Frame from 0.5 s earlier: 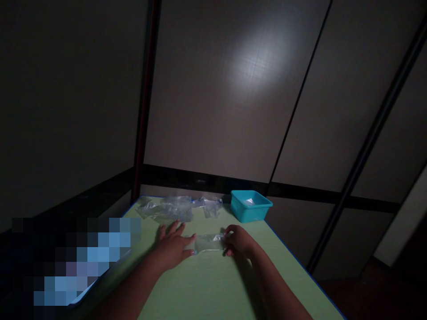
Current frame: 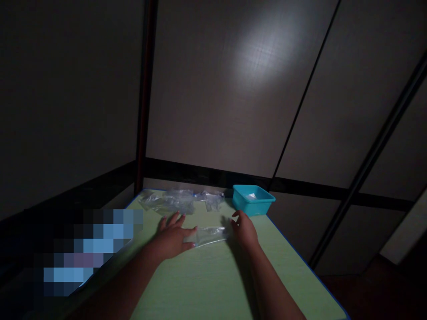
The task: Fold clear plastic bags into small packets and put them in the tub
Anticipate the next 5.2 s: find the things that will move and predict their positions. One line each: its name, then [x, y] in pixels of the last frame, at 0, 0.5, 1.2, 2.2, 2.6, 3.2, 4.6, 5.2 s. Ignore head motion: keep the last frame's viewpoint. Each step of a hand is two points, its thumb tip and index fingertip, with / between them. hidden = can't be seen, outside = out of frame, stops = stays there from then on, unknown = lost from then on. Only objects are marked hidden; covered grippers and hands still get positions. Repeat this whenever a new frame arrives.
clear plastic bag: [205, 236] [193, 236] [203, 237] [204, 242] [206, 241] [203, 240] [206, 235] [209, 235]
right hand: [231, 221]/[232, 218] [194, 242]/[194, 225] [217, 228]/[224, 216] [211, 229]/[213, 217] [220, 226]/[223, 215] [214, 228]/[214, 217] [218, 224]/[220, 211] [215, 225]/[214, 215]

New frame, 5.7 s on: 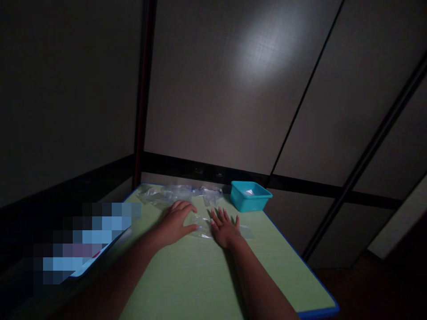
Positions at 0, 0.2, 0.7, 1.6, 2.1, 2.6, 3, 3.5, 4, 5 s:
clear plastic bag: [207, 229] [207, 221] [209, 226] [211, 228] [208, 228] [205, 232] [199, 230] [197, 232] stops
left hand: [197, 229]/[198, 217] [220, 252]/[221, 222] [231, 267]/[220, 232] [219, 251]/[211, 228] [216, 237]/[205, 214] [196, 223]/[193, 206] [185, 225]/[182, 201] [184, 223]/[180, 204] [184, 223]/[181, 206] [191, 225]/[186, 206]

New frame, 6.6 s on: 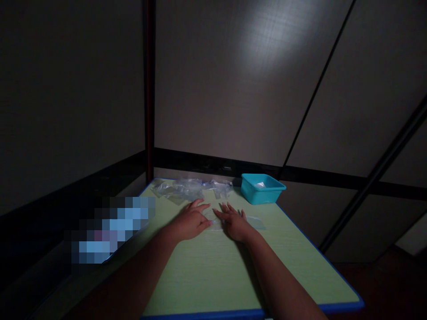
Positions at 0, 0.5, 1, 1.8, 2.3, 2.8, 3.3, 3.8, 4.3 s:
left hand: [212, 223]/[208, 228] [212, 222]/[207, 229] [212, 222]/[209, 228] [212, 221]/[207, 227] [212, 218]/[208, 225] [214, 223]/[215, 207] [214, 224]/[217, 207] [233, 241]/[229, 212] [227, 235]/[215, 216]
right hand: [225, 223]/[215, 210] [219, 221]/[214, 212] [218, 222]/[213, 213] [216, 227]/[216, 211] [215, 235]/[214, 216] [214, 238]/[215, 214] [225, 218]/[224, 206] [217, 226]/[217, 207] [220, 217]/[221, 204]

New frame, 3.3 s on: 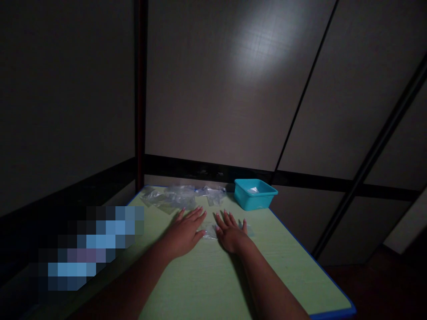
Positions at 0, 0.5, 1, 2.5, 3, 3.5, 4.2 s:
clear plastic bag: [211, 231] [201, 227] [209, 232] [210, 230] [198, 224] [209, 231] [204, 234]
left hand: [206, 233]/[210, 215] [226, 251]/[221, 220] [219, 245]/[207, 224] [205, 235]/[193, 218] [232, 230]/[227, 217] [203, 233]/[194, 215] [190, 224]/[190, 220]
right hand: [217, 226]/[217, 213] [209, 235]/[210, 214] [213, 226]/[213, 211] [227, 221]/[228, 210] [226, 224]/[227, 211] [224, 221]/[227, 210] [210, 216]/[210, 202]

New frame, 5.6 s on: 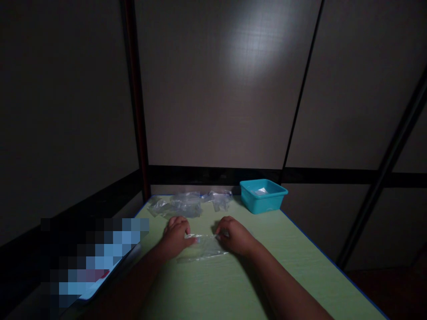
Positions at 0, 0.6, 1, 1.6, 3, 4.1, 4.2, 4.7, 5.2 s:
left hand: [194, 240]/[189, 235] [197, 240]/[193, 238] [197, 241]/[196, 238] [200, 241]/[199, 238] [200, 246]/[194, 240] [199, 245]/[197, 239] [198, 245]/[195, 239] [195, 243]/[195, 241] [193, 245]/[195, 243]
right hand: [222, 237]/[216, 235] [219, 242]/[210, 242] [218, 241]/[212, 235] [211, 241]/[209, 239] [216, 234]/[210, 228] unknown

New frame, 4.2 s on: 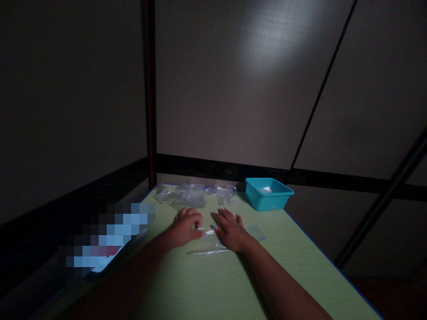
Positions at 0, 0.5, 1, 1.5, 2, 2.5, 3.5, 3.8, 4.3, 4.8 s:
left hand: [202, 235]/[199, 229] [199, 232]/[199, 230] [197, 234]/[199, 232] [197, 233]/[199, 228] [195, 233]/[199, 232] stops

